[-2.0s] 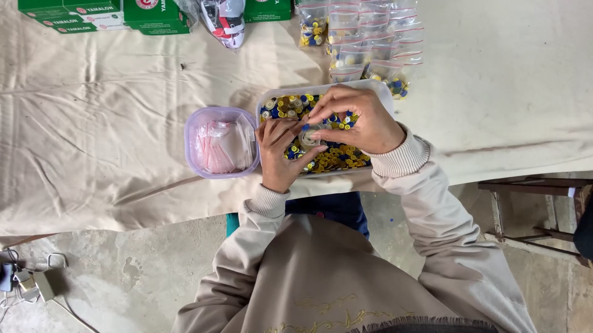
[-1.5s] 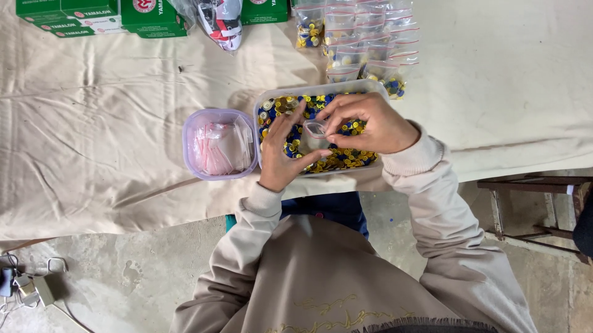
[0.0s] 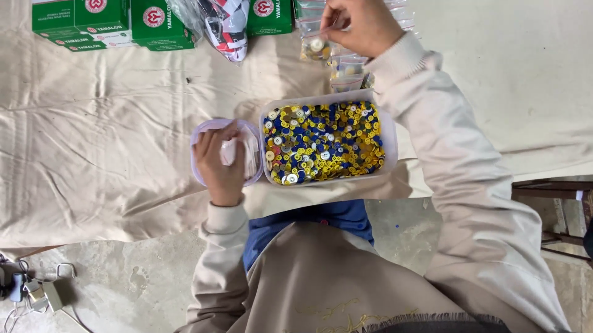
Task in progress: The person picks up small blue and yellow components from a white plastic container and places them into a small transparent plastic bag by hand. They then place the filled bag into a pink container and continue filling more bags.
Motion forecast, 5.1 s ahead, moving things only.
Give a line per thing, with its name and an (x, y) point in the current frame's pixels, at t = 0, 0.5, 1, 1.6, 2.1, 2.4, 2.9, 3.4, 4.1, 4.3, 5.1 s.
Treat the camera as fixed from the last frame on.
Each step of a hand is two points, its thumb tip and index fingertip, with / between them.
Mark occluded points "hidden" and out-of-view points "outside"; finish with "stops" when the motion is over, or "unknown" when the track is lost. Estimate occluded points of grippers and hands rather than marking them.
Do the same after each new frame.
small clear zip bag: hidden hidden hidden (291, 130) (314, 165) (322, 171) (319, 167) (309, 165) (321, 171) (321, 162) (319, 152)
left hand: (237, 138)/(238, 126) (239, 160)/(240, 140) (229, 140)/(229, 138) (297, 150)/(280, 132) (336, 188)/(336, 155) (335, 181)/(326, 153) (327, 167)/(325, 150) (306, 168)/(307, 157) (312, 163)/(330, 155) (336, 175)/(328, 137) (333, 161)/(334, 145)
right hand: (320, 35)/(325, 30) (316, 28)/(318, 29) (314, 36)/(315, 11) (314, 153)/(311, 154) (326, 177)/(335, 177) (342, 166)/(339, 157) (323, 167)/(321, 162) (325, 171)/(325, 163) (325, 171)/(333, 167) (328, 161)/(334, 159) (325, 158)/(327, 160)

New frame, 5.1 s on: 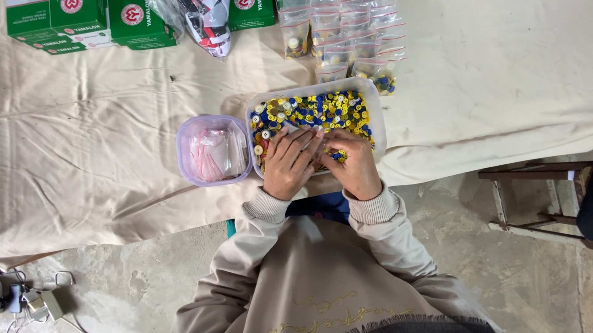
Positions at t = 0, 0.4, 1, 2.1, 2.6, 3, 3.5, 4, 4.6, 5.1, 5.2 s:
small clear zip bag: (308, 141) (316, 151) (306, 141) (298, 142) (301, 143) (300, 143) (293, 140) (293, 140) (299, 142) stops
pinch of white buttons: hidden hidden hidden (326, 134) (312, 132) hidden hidden hidden hidden hidden hidden
pinch of blue and white buttons: hidden hidden hidden hidden hidden hidden hidden hidden (322, 129) (308, 135) (308, 136)
left hand: (323, 149)/(323, 132) (306, 142)/(312, 124) (308, 146)/(302, 129) (311, 148)/(293, 124) (312, 148)/(295, 124) (310, 147)/(294, 124) (308, 145)/(286, 122) (308, 146)/(287, 122) (311, 149)/(293, 125) stops
right hand: (314, 146)/(317, 148) (324, 155)/(326, 143) (327, 144)/(325, 134) (324, 139)/(322, 133) (309, 137)/(309, 130) (309, 138)/(308, 131) (316, 132)/(313, 120) (310, 135)/(308, 130) (324, 127)/(322, 120) (309, 137)/(308, 127) (308, 136)/(308, 129)

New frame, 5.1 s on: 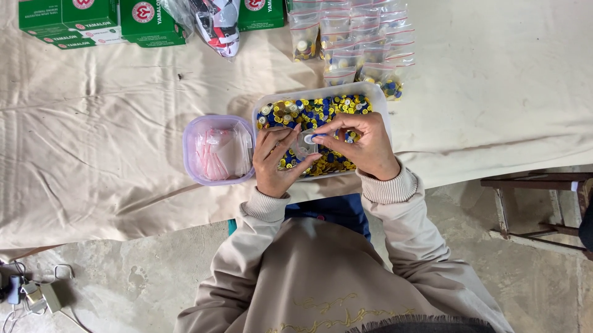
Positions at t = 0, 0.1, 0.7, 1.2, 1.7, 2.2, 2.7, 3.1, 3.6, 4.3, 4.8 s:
pinch of blue and yellow buttons: hidden hidden hidden hidden hidden hidden hidden hidden hidden (330, 139) (318, 147)
right hand: (315, 139)/(315, 130) (315, 138)/(314, 131) (323, 120)/(323, 97) (319, 148)/(317, 135) (322, 132)/(322, 128) (311, 146)/(309, 131) (305, 143)/(304, 127) (322, 125)/(323, 116) (327, 155)/(324, 145) (333, 145)/(331, 135) (320, 151)/(316, 139)

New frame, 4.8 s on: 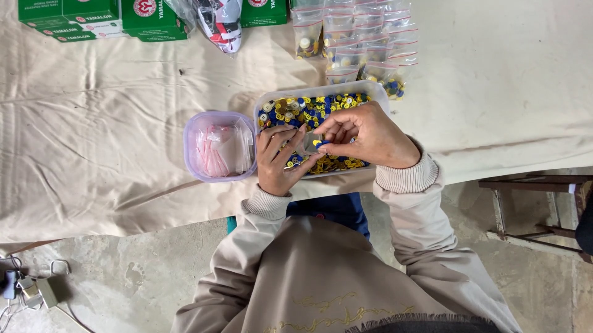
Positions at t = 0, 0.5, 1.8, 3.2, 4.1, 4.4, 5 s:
right hand: (322, 149)/(318, 137) (315, 143)/(318, 132) (316, 148)/(316, 143) (319, 145)/(313, 133) (311, 138)/(311, 130) (313, 134)/(309, 118) (318, 129)/(313, 120)

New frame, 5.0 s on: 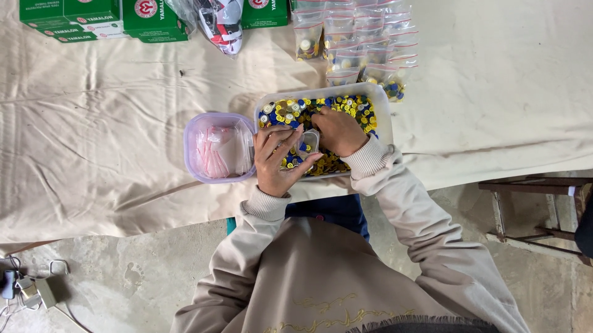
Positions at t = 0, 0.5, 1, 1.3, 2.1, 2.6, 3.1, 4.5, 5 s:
pinch of yellow buttons: hidden hidden hidden hidden hidden (327, 124) (316, 138) hidden hidden
right hand: (318, 131)/(314, 122) (326, 131)/(323, 131) (310, 142)/(307, 134) (307, 142)/(304, 126) (312, 143)/(319, 145) (328, 129)/(329, 123) (317, 142)/(314, 134) (323, 149)/(325, 133) (318, 147)/(325, 149)

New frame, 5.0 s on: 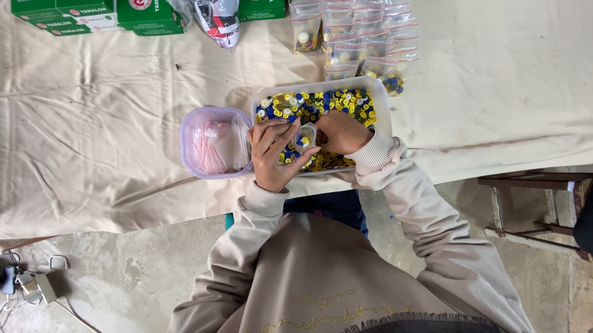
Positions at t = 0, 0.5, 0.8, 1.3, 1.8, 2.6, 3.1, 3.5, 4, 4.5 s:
pinch of yellow and blue buttons: hidden (325, 123) (314, 131) hidden hidden hidden hidden hidden hidden hidden
right hand: (316, 142)/(324, 144) (327, 128)/(325, 116) (319, 133)/(318, 124) (310, 136)/(305, 118) (318, 105)/(321, 78) (319, 146)/(321, 146) (317, 128)/(316, 122) (304, 133)/(303, 121) (318, 132)/(321, 136) (305, 142)/(319, 148)

